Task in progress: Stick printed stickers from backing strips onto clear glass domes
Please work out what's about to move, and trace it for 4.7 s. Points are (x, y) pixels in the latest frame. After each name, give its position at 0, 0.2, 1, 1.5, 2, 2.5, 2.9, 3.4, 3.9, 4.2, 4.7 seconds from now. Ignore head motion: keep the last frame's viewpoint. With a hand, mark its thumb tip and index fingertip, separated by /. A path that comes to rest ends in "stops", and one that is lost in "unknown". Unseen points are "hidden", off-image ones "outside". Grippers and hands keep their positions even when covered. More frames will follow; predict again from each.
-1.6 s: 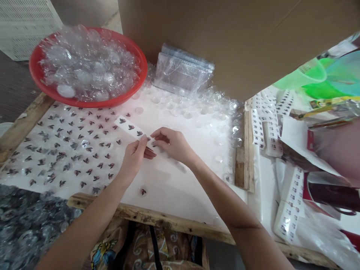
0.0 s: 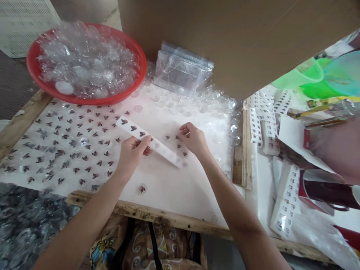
long white sticker backing strip: (149, 141) (156, 145) (155, 148) (156, 149) (155, 148) (157, 149) (157, 149) (157, 150) (160, 148) (164, 152) (164, 154)
small dark printed sticker: (142, 133) (154, 142) (168, 120) (164, 126) hidden hidden hidden hidden hidden hidden hidden
small dark printed sticker: (133, 128) (139, 130) (138, 132) (138, 132) (137, 132) (140, 132) (141, 132) (140, 133) (144, 133) (154, 143) (182, 123)
small dark printed sticker: (124, 121) (131, 123) (129, 126) (130, 126) (129, 126) (131, 126) (132, 126) (132, 126) (136, 127) (137, 132) (139, 132)
right hand: (180, 134)/(179, 132) (169, 136)/(168, 131) (171, 120)/(173, 123) (168, 125)/(168, 125) (177, 131)/(176, 126) (195, 125)/(192, 121) (191, 126)/(188, 123) (180, 131)/(180, 125) (153, 138)/(153, 131) (156, 144)/(156, 141) (182, 124)/(185, 126)

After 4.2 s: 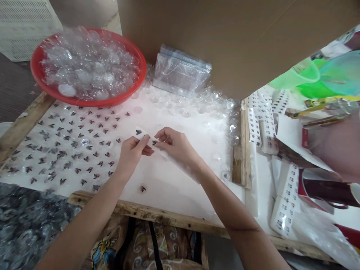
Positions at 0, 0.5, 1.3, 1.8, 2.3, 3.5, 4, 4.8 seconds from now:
long white sticker backing strip: (164, 152) (165, 154) (166, 155) (157, 147) (172, 159) (171, 160) (174, 166) (164, 168)
small dark printed sticker: (155, 143) (182, 123) (179, 128) (178, 131) hidden hidden hidden hidden
small dark printed sticker: (138, 132) (140, 132) (143, 133) (152, 142) (160, 125) hidden hidden hidden
left hand: (150, 136)/(149, 145) (151, 137)/(152, 145) (153, 138)/(154, 146) (150, 135)/(155, 149) (151, 135)/(154, 150) (150, 136)/(153, 151) (153, 138)/(156, 153) (160, 145)/(159, 151)
right hand: (156, 144)/(156, 141) (182, 124)/(185, 127) (182, 135)/(183, 130) (159, 142)/(155, 145) (163, 125)/(164, 124) (168, 121)/(163, 114) (152, 138)/(153, 136) (171, 123)/(172, 124)

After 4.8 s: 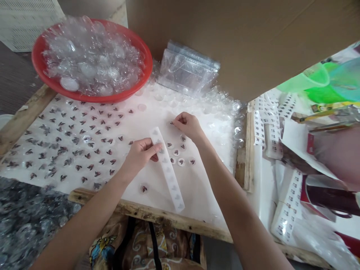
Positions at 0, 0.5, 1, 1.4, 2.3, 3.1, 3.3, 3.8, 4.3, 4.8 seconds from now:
long white sticker backing strip: (168, 169) (168, 168) (121, 203) (114, 137) (115, 135) (101, 134) (103, 134) (109, 133) stops
left hand: (164, 145)/(162, 151) (163, 145)/(162, 150) (161, 143)/(160, 157) (150, 135)/(153, 134) (151, 137)/(154, 137) (131, 130)/(133, 131) (133, 131)/(136, 132) (137, 132)/(140, 132) (140, 134)/(144, 134) (141, 134)/(144, 134)
right hand: (174, 122)/(176, 124) (172, 126)/(173, 124) (164, 137)/(159, 141) (159, 132)/(158, 129) (181, 140)/(178, 125) (161, 131)/(157, 127) (172, 124)/(173, 121) (168, 120)/(167, 114) (167, 124)/(162, 119) (148, 111)/(139, 105)

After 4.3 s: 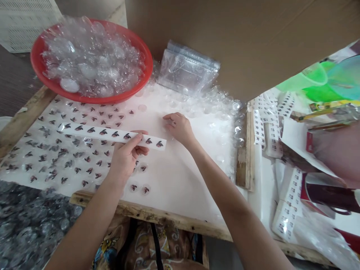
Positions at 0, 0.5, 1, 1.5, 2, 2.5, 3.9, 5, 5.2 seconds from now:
long white sticker backing strip: (114, 135) (113, 135) (115, 135) (122, 136) (123, 134) stops
left hand: (142, 135)/(145, 135) (143, 135)/(145, 134) (145, 136)/(149, 136) (165, 147)/(165, 148) (164, 147)/(163, 146) (162, 147)/(163, 145) stops
right hand: (167, 124)/(162, 119) (148, 112)/(139, 106) (161, 125)/(159, 120) (163, 141)/(162, 137) (163, 142)/(162, 142) stops

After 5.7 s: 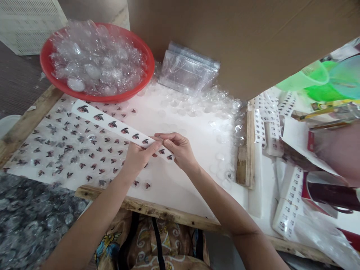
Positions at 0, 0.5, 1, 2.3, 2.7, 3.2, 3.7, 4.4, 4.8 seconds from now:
long white sticker backing strip: (125, 130) (125, 131) (124, 132) (124, 131) (124, 131) (127, 127) (132, 128) stops
right hand: (165, 141)/(163, 138) (164, 141)/(163, 138) (165, 141)/(163, 138) (164, 141)/(162, 139) (164, 142)/(162, 139) (162, 142)/(161, 138) (162, 145)/(162, 140) (163, 148)/(162, 141) (163, 144)/(158, 140)

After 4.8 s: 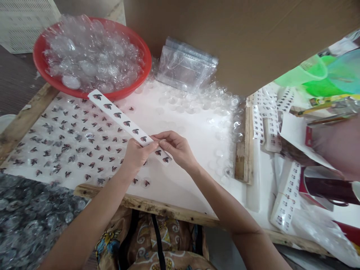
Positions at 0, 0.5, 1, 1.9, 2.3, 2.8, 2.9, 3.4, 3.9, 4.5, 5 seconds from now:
long white sticker backing strip: (130, 127) (135, 130) (141, 133) stops
left hand: (159, 142)/(159, 142) (164, 143)/(162, 145) (171, 149)/(169, 151) (167, 145)/(165, 147) (168, 146)/(165, 147) stops
right hand: (160, 141)/(156, 137) (179, 143)/(179, 138) (175, 143)/(173, 142) (190, 113)/(186, 109) (198, 119)/(198, 120) (206, 130)/(210, 131) (205, 132)/(208, 131) (189, 128)/(192, 115) (178, 111)/(180, 105) (195, 125)/(194, 116) (189, 125)/(186, 120)

